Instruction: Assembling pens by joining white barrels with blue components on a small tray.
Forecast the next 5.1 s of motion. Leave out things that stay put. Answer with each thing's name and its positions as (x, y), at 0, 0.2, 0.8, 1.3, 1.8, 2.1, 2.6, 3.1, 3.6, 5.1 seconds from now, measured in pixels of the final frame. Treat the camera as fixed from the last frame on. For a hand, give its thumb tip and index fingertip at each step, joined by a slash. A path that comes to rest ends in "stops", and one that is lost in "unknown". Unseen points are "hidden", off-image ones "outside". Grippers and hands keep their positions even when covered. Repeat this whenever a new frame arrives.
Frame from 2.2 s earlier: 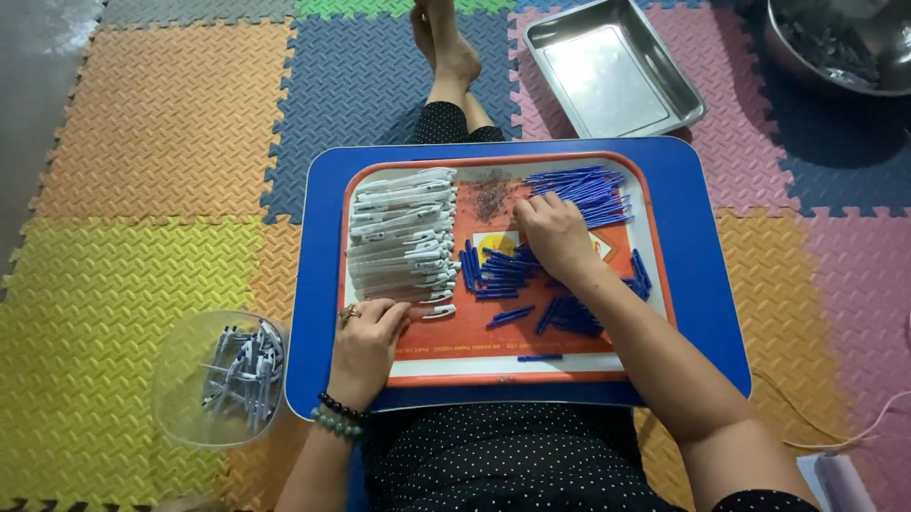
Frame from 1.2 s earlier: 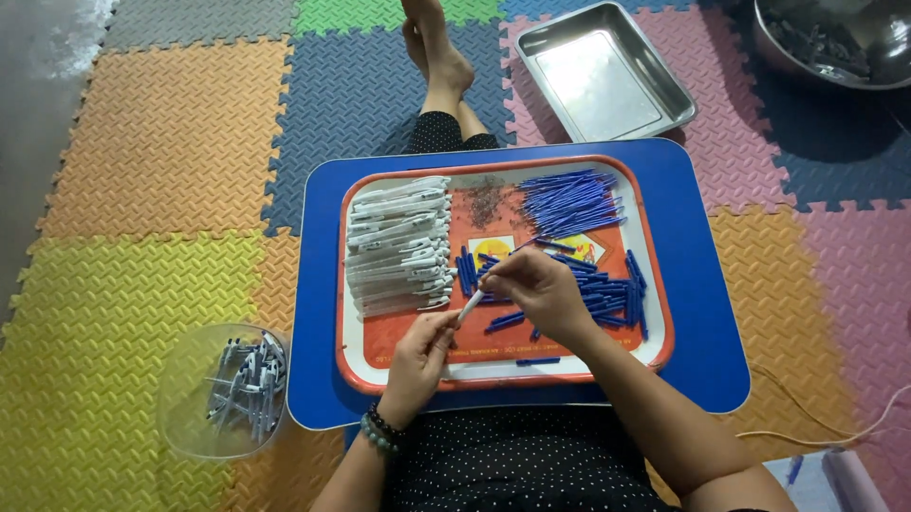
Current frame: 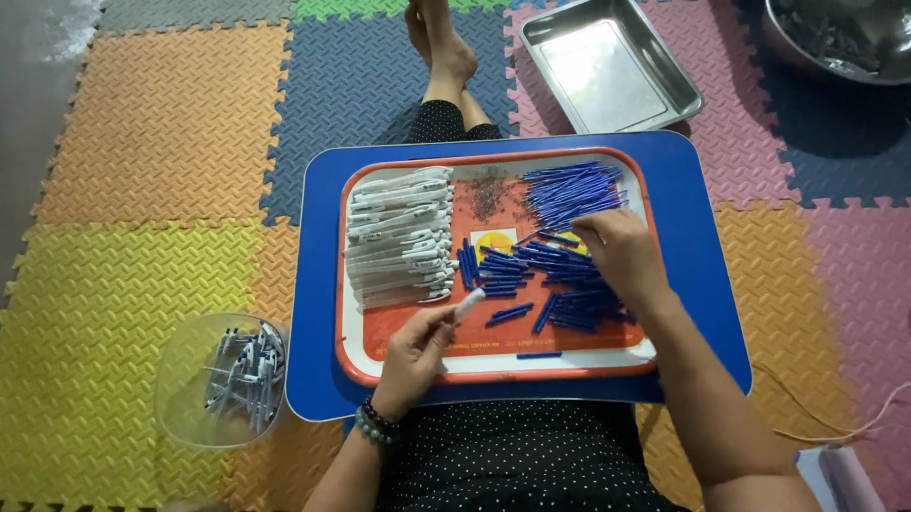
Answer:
white pen barrel: (463, 309) (458, 295) (461, 298) (476, 308) (437, 298) (453, 296) (464, 302) (470, 307) (473, 308) (442, 292)
thin blue ink refill: (548, 232) (538, 232) (506, 270) (505, 284) hidden hidden hidden hidden hidden hidden
short blue pen tube: (511, 310) (511, 310) (511, 310) (511, 310) (505, 312) (506, 313) (505, 285) (504, 287) (506, 285) hidden
left hand: (450, 325)/(458, 304) (442, 318)/(450, 299) (448, 321)/(454, 303) (460, 329)/(468, 313) (433, 317)/(440, 301) (443, 318)/(448, 301) (451, 320)/(458, 306) (454, 326)/(465, 311) (458, 330)/(462, 319) (437, 321)/(441, 297)
right hand: (572, 228)/(569, 222) (559, 226)/(564, 216) (537, 260)/(528, 259) (527, 261)/(517, 256) (514, 305)/(519, 297) (517, 302)/(525, 297) (522, 287)/(519, 278) (522, 283)/(520, 272) (516, 280)/(515, 275) (431, 392)/(394, 395)

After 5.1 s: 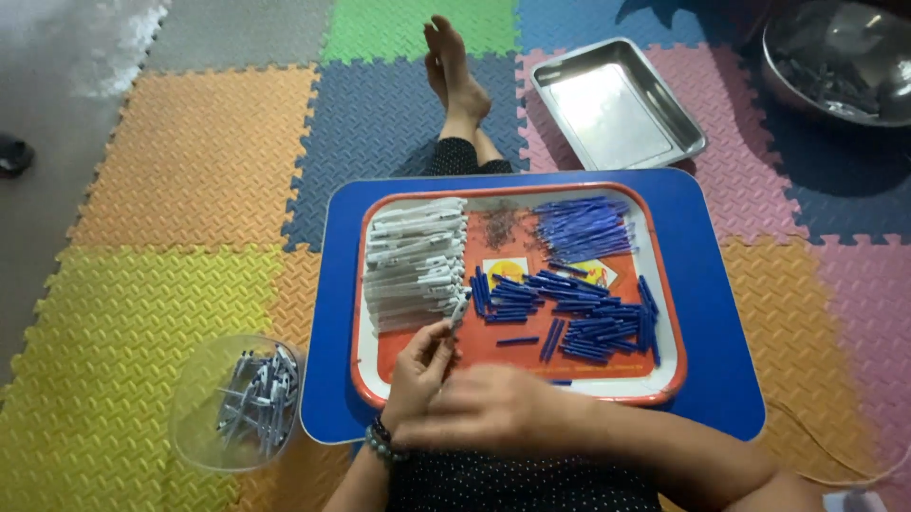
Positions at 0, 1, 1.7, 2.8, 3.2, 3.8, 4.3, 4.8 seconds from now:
white pen barrel: (455, 317) (465, 317) (414, 318) hidden hidden hidden hidden hidden
white pen barrel: hidden hidden hidden (443, 325) (450, 318) (487, 333) (487, 339) (484, 344)
left hand: (450, 346)/(455, 323) (460, 344)/(465, 323) (412, 343)/(413, 320) (433, 329)/(431, 320) (436, 330)/(441, 311) (484, 346)/(486, 328) (484, 350)/(488, 333) (480, 358)/(489, 340)
right hand: (445, 416)/(410, 416) (538, 251)/(539, 252) (600, 190)/(602, 175) (529, 333)/(528, 327) (531, 335)/(524, 326) (532, 331)/(530, 321) stops

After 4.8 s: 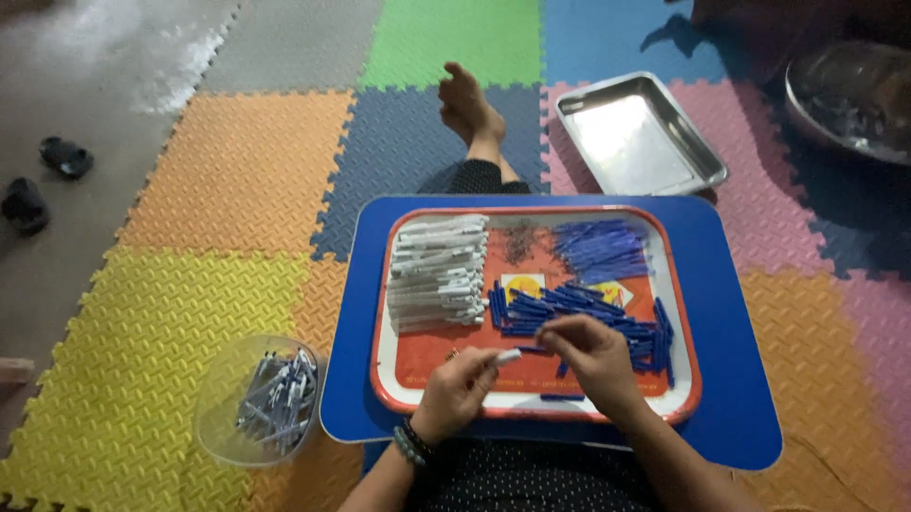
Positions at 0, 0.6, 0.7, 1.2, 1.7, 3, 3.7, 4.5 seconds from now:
white pen barrel: (500, 360) (495, 356) (497, 355) (498, 354) (496, 356) (490, 347) (490, 348) (483, 342)
thin blue ink refill: hidden hidden hidden hidden hidden (625, 285) (621, 279) (704, 53)
left hand: (495, 373)/(505, 356) (490, 367)/(498, 350) (490, 367)/(498, 349) (494, 372)/(502, 353) (492, 372)/(499, 352) (485, 361)/(490, 345) (484, 364)/(489, 346) (475, 360)/(481, 333)
right hand: (546, 347)/(541, 336) (521, 345)/(522, 334) (523, 345)/(523, 335) (519, 353)/(517, 342) (516, 360)/(507, 339) (640, 282)/(640, 275) (641, 282)/(646, 272) (756, 25)/(755, 16)

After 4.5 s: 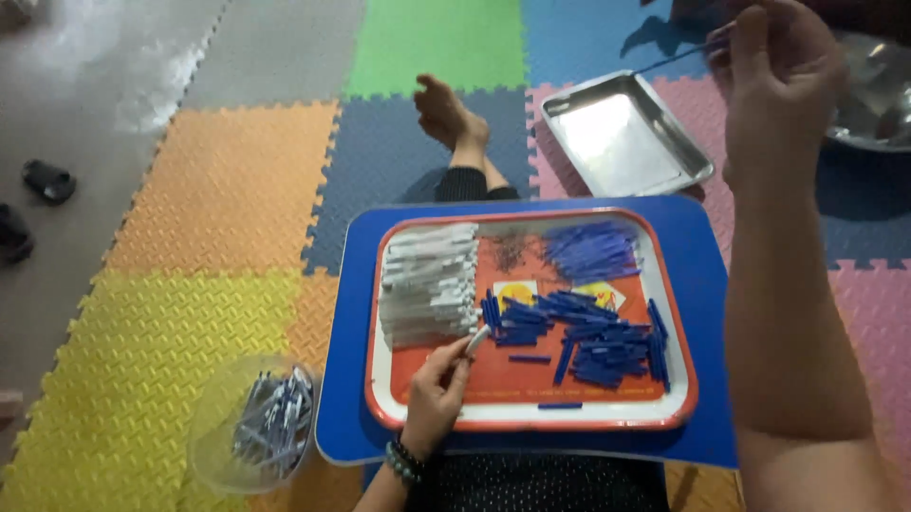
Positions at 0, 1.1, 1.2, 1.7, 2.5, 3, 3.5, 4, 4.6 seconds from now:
white pen barrel: (474, 343) (478, 343) (478, 342) (459, 337) (484, 345) (489, 348) stops
thin blue ink refill: (680, 55) (513, 302) (511, 303) hidden hidden hidden hidden hidden hidden
left hand: (467, 361)/(472, 333) (472, 367)/(476, 344) (472, 368)/(477, 344) (459, 364)/(462, 339) (473, 365)/(481, 345) (479, 367)/(488, 347) stops
right hand: (730, 28)/(728, 19) (531, 283)/(541, 262) (531, 284)/(540, 264) (520, 339)/(514, 328) (524, 334)/(519, 323) (531, 325)/(527, 313) (526, 331)/(516, 320) (526, 333)/(516, 325) (519, 343)/(512, 341)

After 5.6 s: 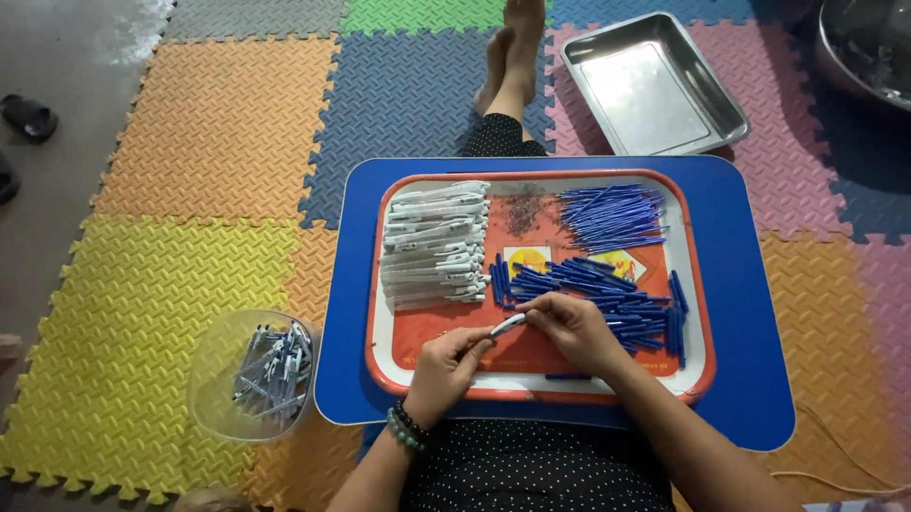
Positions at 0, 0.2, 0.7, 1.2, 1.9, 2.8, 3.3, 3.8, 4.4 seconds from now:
white pen barrel: (504, 326) (504, 325) (490, 309) (487, 303) (487, 302) (268, 297) hidden hidden hidden
white pen barrel: hidden hidden hidden hidden hidden hidden hidden (448, 288) (502, 306)
left hand: (491, 344)/(496, 332) (491, 342)/(496, 331) (480, 335)/(484, 311) (477, 331)/(481, 309) (478, 328)/(483, 307) (279, 312)/(272, 306) (349, 289)/(347, 276) (427, 295)/(435, 277) (489, 334)/(496, 308)
right hand: (530, 314)/(521, 318) (531, 313)/(522, 317) (554, 290)/(547, 279) (555, 239)/(558, 238) (560, 248)/(555, 233) (495, 350)/(496, 342) (495, 345)/(495, 339) (497, 347)/(496, 340) (537, 291)/(533, 270)

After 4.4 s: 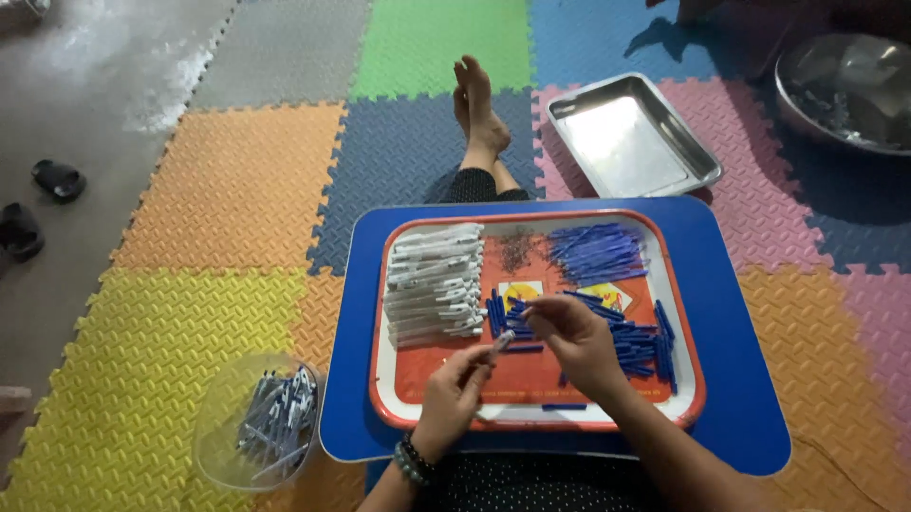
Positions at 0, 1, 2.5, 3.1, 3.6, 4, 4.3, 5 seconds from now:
thin blue ink refill: hidden hidden (573, 274) (533, 321) hidden hidden hidden hidden
short blue pen tube: (564, 407) (564, 407) (564, 407) (564, 407) (564, 407) (564, 407) (564, 407) (535, 396)
left hand: (486, 373)/(492, 348) (497, 379)/(503, 355) (483, 372)/(485, 348) (487, 373)/(488, 351) (491, 380)/(494, 366) (493, 379)/(499, 358) stops
right hand: (530, 330)/(525, 310) (528, 348)/(525, 339) (595, 282)/(592, 274) (564, 319)/(557, 312) (557, 320)/(549, 318) (540, 352)/(526, 326) (595, 406)/(602, 348) (549, 398)/(543, 381)

